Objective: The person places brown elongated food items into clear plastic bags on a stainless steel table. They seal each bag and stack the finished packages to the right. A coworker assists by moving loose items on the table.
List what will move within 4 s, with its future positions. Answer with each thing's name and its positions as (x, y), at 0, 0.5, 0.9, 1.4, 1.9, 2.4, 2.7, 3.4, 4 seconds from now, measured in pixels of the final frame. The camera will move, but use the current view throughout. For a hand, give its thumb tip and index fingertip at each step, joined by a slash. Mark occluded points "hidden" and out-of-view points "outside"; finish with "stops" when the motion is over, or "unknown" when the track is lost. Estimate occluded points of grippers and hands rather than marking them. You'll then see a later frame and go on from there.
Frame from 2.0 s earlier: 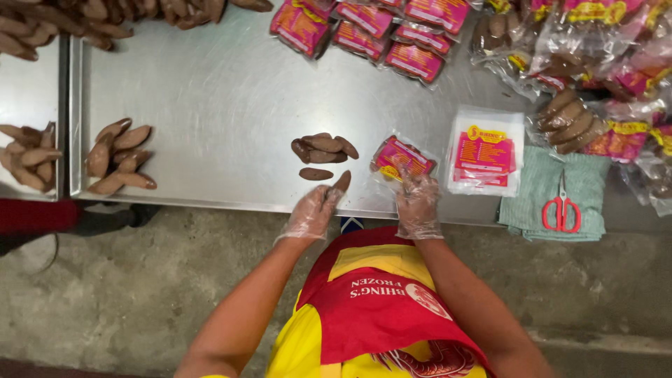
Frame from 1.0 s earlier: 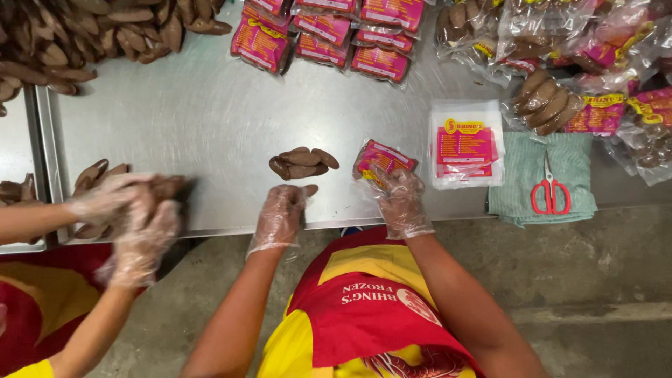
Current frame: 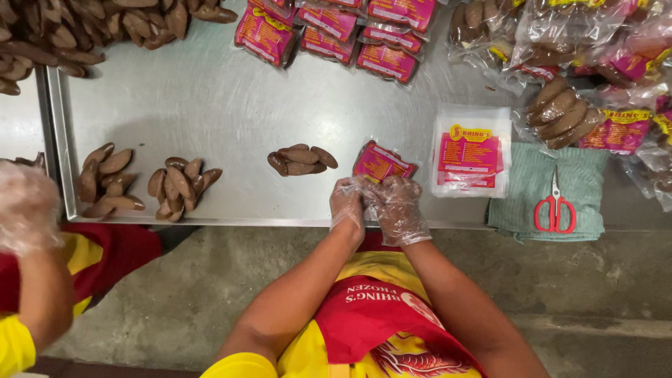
brown sausage: (277, 163) (270, 158) (308, 202) hidden hidden hidden hidden hidden hidden
brown sausage: (324, 156) (324, 156) (324, 156) (324, 156) (324, 156) (332, 161) (333, 187) hidden hidden
left hand: (361, 187)/(359, 179) (289, 166)/(274, 156) (304, 202)/(301, 194) (384, 203)/(382, 201) (347, 182)/(351, 181) (336, 161)/(330, 150) (334, 196)/(350, 174) (382, 202)/(385, 194) (319, 176)/(298, 170)
right hand: (371, 198)/(361, 180) (386, 194)/(377, 164) (394, 202)/(405, 168) (393, 208)/(393, 186) (391, 207)/(391, 189) (391, 207)/(393, 180) (388, 200)/(391, 174) (387, 204)/(385, 177) (387, 201)/(384, 178)

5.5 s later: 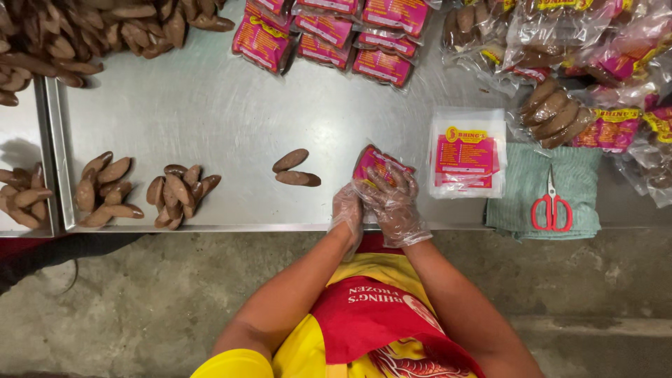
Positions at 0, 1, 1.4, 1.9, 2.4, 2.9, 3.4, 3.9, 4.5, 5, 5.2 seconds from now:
pink-labelled plastic bag of sausages: (381, 170) (385, 166) (382, 166) (384, 173) (388, 165) (388, 169) (395, 169) (398, 173) (378, 192) (379, 198) (371, 193)
brown sausage: (290, 161) (336, 204) hidden hidden hidden hidden hidden hidden hidden hidden hidden
brown sausage: (298, 178) (298, 178) (298, 178) (301, 186) (360, 200) hidden hidden hidden hidden hidden hidden
left hand: (359, 183)/(368, 183) (340, 206)/(331, 217) (367, 191)/(373, 191) (293, 192)/(311, 183) (345, 210)/(350, 201) (378, 199)/(380, 202) (378, 196)/(381, 198) (362, 182)/(365, 177) (356, 189)/(369, 175) (375, 206)/(370, 194) (372, 189)/(376, 189)
right hand: (368, 198)/(360, 183) (377, 190)/(376, 174) (373, 195)/(375, 182) (386, 204)/(394, 170) (384, 199)/(388, 180) (382, 202)/(383, 185) (392, 200)/(396, 193) (403, 212)/(405, 180) (398, 209)/(395, 179) (396, 191)/(391, 171) (409, 174)/(401, 175)

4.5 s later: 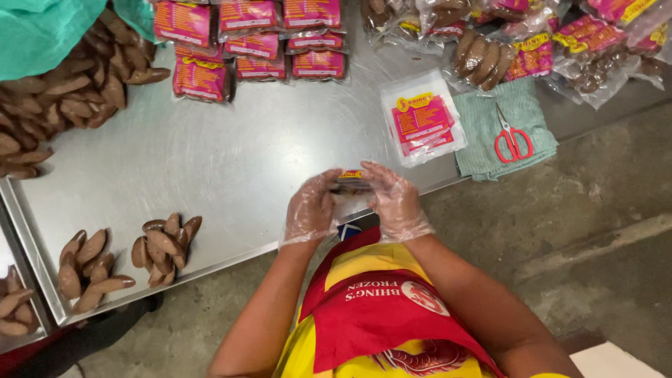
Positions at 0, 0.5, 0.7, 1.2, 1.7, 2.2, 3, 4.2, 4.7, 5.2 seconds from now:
pink-labelled plastic bag of sausages: (352, 181) (361, 183) (354, 177) (356, 196) (338, 196) (335, 189) (357, 174) (267, 84) (274, 77) (267, 90)
left hand: (330, 184)/(339, 167) (354, 195)/(346, 185) (346, 180)/(350, 179) (300, 229)/(286, 173) (295, 181)/(313, 186) (310, 210)/(313, 206) (333, 204)/(332, 185) (253, 103)/(256, 116) (221, 218)/(223, 211) (205, 306)/(205, 299)
right hand: (376, 191)/(365, 164) (370, 175)/(359, 158) (376, 155)/(369, 159) (353, 184)/(337, 188) (322, 204)/(324, 190) (345, 193)/(340, 193) (353, 167)/(351, 156) (293, 117)/(270, 81) (260, 107)/(273, 69) (243, 119)/(265, 97)

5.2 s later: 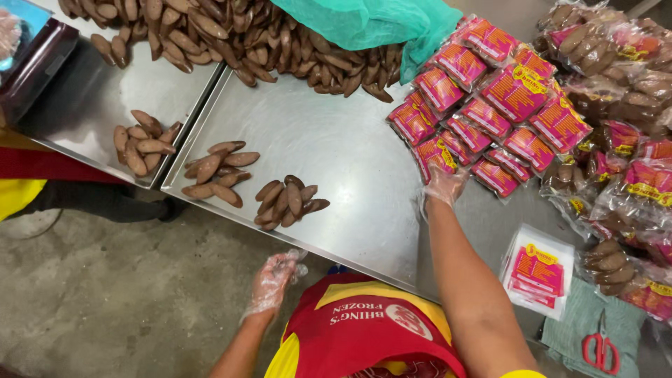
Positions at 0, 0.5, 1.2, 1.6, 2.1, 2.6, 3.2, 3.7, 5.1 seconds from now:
pink-labelled plastic bag of sausages: (435, 158) (440, 121) (424, 110) stops
pink-labelled clear plastic bag: (537, 271) (537, 271) (537, 271) (537, 271) (537, 271) (541, 268) (552, 275) (547, 278) (466, 231)
bunch of brown sausages: (288, 202) (288, 202) (298, 191) (363, 208) (385, 219) (429, 241) (419, 242) stops
left hand: (293, 263)/(291, 259) (277, 258)/(276, 257) (290, 180)/(264, 167) (380, 208)/(363, 183) (392, 199)/(380, 186) (491, 229)/(481, 205) (552, 278)/(557, 276) (545, 279)/(546, 274) (472, 224)/(458, 214)
right hand: (433, 163)/(455, 162) (448, 122)/(467, 124) (430, 164)/(424, 167) (422, 263)/(416, 260) (502, 284)/(495, 276) (558, 293)/(561, 282) (578, 302)/(587, 294) (569, 311)/(584, 301) (516, 233)/(516, 234)

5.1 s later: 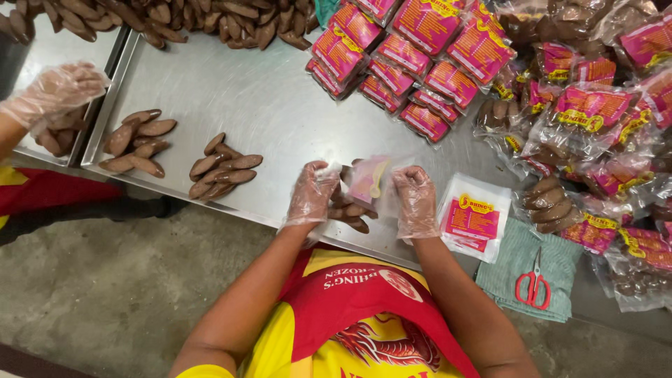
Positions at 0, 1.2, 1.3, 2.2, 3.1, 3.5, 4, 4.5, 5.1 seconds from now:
pink-labelled clear plastic bag: (370, 181) (415, 156) (419, 162) (414, 199) stops
bunch of brown sausages: (346, 203) (361, 199) (362, 197) (342, 179) stops
brown sausage: hidden hidden hidden hidden hidden hidden hidden (347, 213) (401, 230)
left hand: (336, 175)/(326, 166) (383, 176)/(379, 155) (386, 199)/(384, 174) (319, 198)/(315, 195) (350, 217)/(371, 202) (360, 202)/(355, 197) (351, 215)/(369, 211) (331, 234)/(357, 218) (405, 230)/(401, 252)
right hand: (395, 177)/(396, 178) (409, 175)/(406, 168) (418, 183)/(412, 171) (410, 215)/(403, 205) (406, 216)/(400, 205) (405, 217)/(401, 205) (405, 219)/(401, 206) (407, 219)/(402, 206) (405, 213)/(402, 195)

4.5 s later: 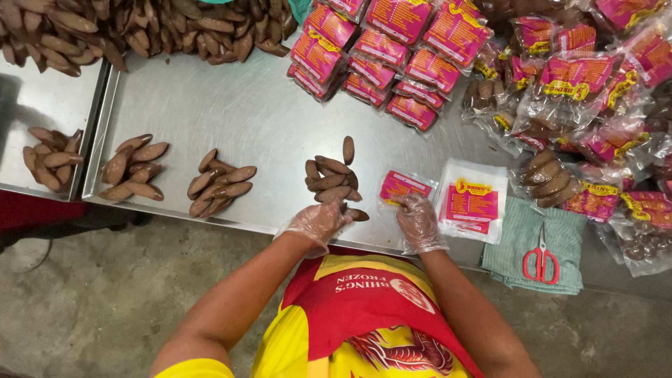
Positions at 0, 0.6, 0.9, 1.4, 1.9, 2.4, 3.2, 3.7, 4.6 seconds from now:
brown sausage: (338, 213) (392, 224) (385, 213) hidden hidden hidden hidden hidden hidden
brown sausage: (353, 215) (353, 215) (353, 215) (353, 215) (353, 215) (353, 215) (358, 215) (386, 215) hidden
left hand: (325, 235)/(349, 217) (396, 224)/(395, 245) (387, 225)/(389, 224) (382, 207)/(380, 204) (335, 210)/(340, 197) (322, 206)/(325, 186) (353, 218)/(356, 219) (388, 219)/(393, 221) (322, 207)/(319, 193)
right hand: (401, 211)/(393, 199) (398, 205)/(392, 188) (399, 210)/(387, 189) (400, 208)/(385, 196) (402, 204)/(391, 181) (401, 204)/(395, 175) (400, 207)/(394, 186) (398, 208)/(394, 191) (408, 218)/(399, 189)

